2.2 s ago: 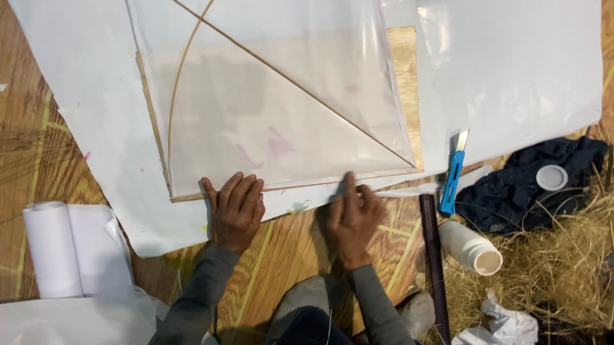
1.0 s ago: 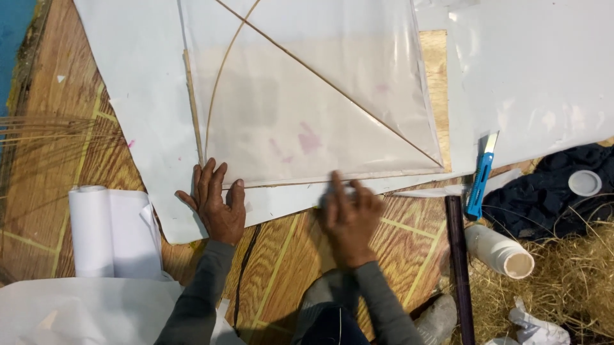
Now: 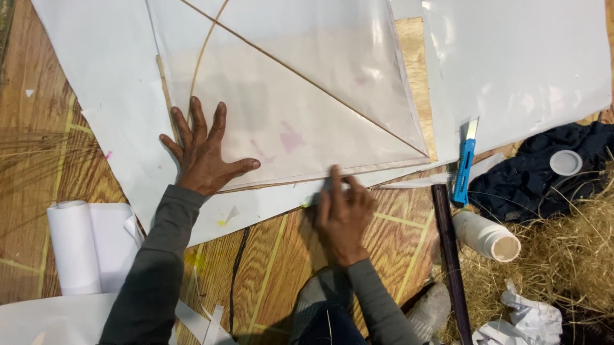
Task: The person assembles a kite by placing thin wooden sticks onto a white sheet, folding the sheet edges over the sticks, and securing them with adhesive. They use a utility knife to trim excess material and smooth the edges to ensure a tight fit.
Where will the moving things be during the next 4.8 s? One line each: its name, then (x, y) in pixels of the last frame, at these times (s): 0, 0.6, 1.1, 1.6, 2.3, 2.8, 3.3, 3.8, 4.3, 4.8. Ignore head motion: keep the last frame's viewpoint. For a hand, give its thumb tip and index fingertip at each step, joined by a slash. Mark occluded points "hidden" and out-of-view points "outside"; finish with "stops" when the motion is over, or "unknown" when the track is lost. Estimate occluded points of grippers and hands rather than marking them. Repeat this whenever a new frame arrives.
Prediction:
left hand: (257, 162)/(222, 103) (256, 166)/(221, 108) (230, 172)/(210, 133) (214, 183)/(196, 149) (210, 181)/(193, 149) (216, 181)/(196, 148) (216, 180)/(196, 148) (217, 179)/(197, 148) (215, 178)/(197, 147) (212, 190)/(198, 150)
right hand: (321, 189)/(328, 166) (519, 234)/(521, 240) (486, 252)/(515, 256) (459, 255)/(493, 254) (358, 195)/(361, 173) (278, 211)/(271, 185) (323, 193)/(337, 170) (371, 184)/(377, 162) (297, 204)/(302, 179) (488, 247)/(508, 257)

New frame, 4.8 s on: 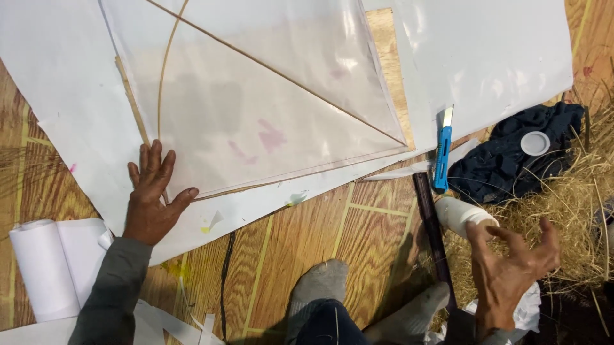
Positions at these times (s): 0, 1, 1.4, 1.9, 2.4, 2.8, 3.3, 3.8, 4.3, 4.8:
left hand: (193, 193)/(174, 152) (192, 196)/(173, 149) (189, 191)/(170, 146) (169, 178)/(169, 147) (167, 178)/(166, 148) (168, 180)/(167, 149) (169, 180)/(167, 150) (170, 188)/(169, 155) (153, 175)/(156, 140) (156, 173)/(157, 138)
right hand: (471, 225)/(490, 232) (376, 204)/(387, 187) (275, 198)/(279, 171) (244, 210)/(240, 181) (202, 220)/(195, 189) (226, 208)/(227, 180) (208, 226)/(198, 201) (478, 221)/(497, 238) (448, 222)/(472, 250) (445, 220)/(478, 243)

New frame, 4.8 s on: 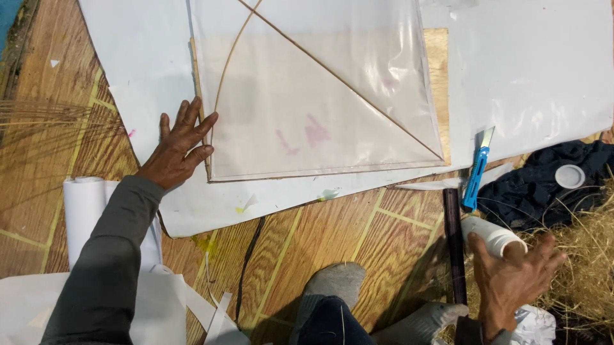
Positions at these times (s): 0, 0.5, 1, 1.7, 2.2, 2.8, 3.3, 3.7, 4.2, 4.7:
right hand: (473, 230)/(501, 258) (359, 202)/(371, 179) (336, 192)/(340, 167) (315, 194)/(310, 171) (305, 192)/(299, 170) (357, 185)/(364, 158) (430, 181)/(440, 153) (410, 179)/(416, 152) (271, 199)/(262, 166) (241, 198)/(236, 167)

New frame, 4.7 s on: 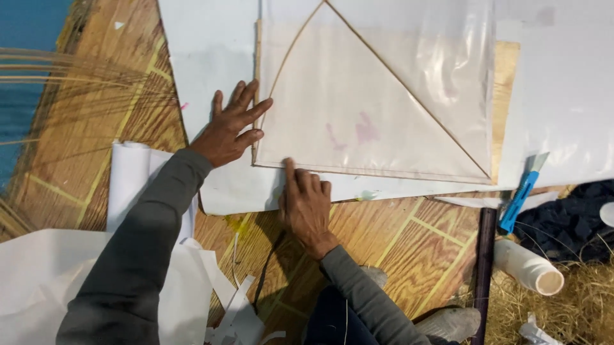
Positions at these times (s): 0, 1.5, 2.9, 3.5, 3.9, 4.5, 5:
right hand: (285, 190)/(287, 158) (512, 260)/(546, 290) (300, 180)/(275, 165) (271, 166)/(255, 161) (268, 163)/(264, 162) (285, 165)/(275, 161) (275, 168)/(258, 160)

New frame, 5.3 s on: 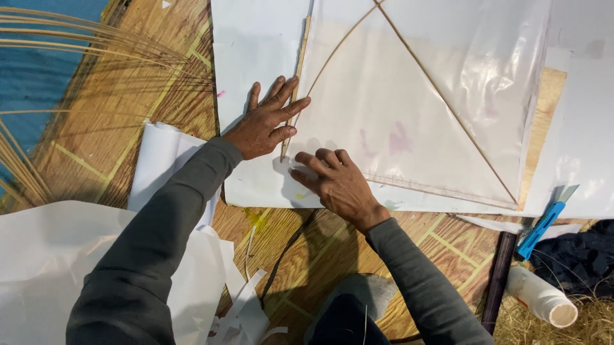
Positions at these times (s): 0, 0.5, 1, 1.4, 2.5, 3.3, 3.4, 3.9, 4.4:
translucent white kite with thin wooden sticks: (419, 79) (419, 79) (419, 79) (419, 79) (419, 79) (416, 78) (414, 75) (402, 69) (402, 71)
left hand: (296, 127)/(311, 100) (296, 126)/(311, 99) (296, 127)/(311, 99) (294, 129)/(307, 100) (268, 147)/(273, 119) (271, 150)/(271, 129) (270, 148)/(268, 127) (424, 195)/(455, 175) (441, 185)/(460, 173)
right hand: (308, 176)/(295, 171) (350, 179)/(339, 168) (308, 182)/(281, 156) (317, 187)/(308, 159) (517, 233)/(548, 216) (530, 218)/(546, 206) (527, 215)/(544, 202) (519, 199)/(537, 191) (522, 195)/(549, 185)

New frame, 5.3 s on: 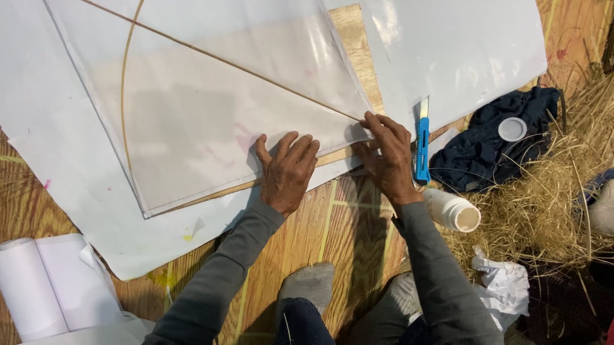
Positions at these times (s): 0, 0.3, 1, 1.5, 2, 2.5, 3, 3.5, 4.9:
translucent white kite with thin wooden sticks: (205, 75) (207, 74) (204, 72) (205, 71) (208, 72) (218, 68) (217, 73) (217, 75) (227, 81)
left hand: (316, 157)/(316, 142) (321, 149)/(319, 140) (310, 147)/(318, 138) (306, 146)/(319, 138) (295, 158)/(292, 139) (238, 168)/(234, 158) (228, 166)/(230, 159) (224, 169)/(223, 158) (142, 203)/(144, 192)
right hand: (356, 142)/(366, 110) (364, 135)/(379, 103) (374, 125)/(390, 97) (350, 129)/(391, 93) (372, 125)/(402, 100) (375, 120)/(406, 97) (349, 129)/(381, 108) (332, 134)/(375, 114) (199, 223)/(174, 204)

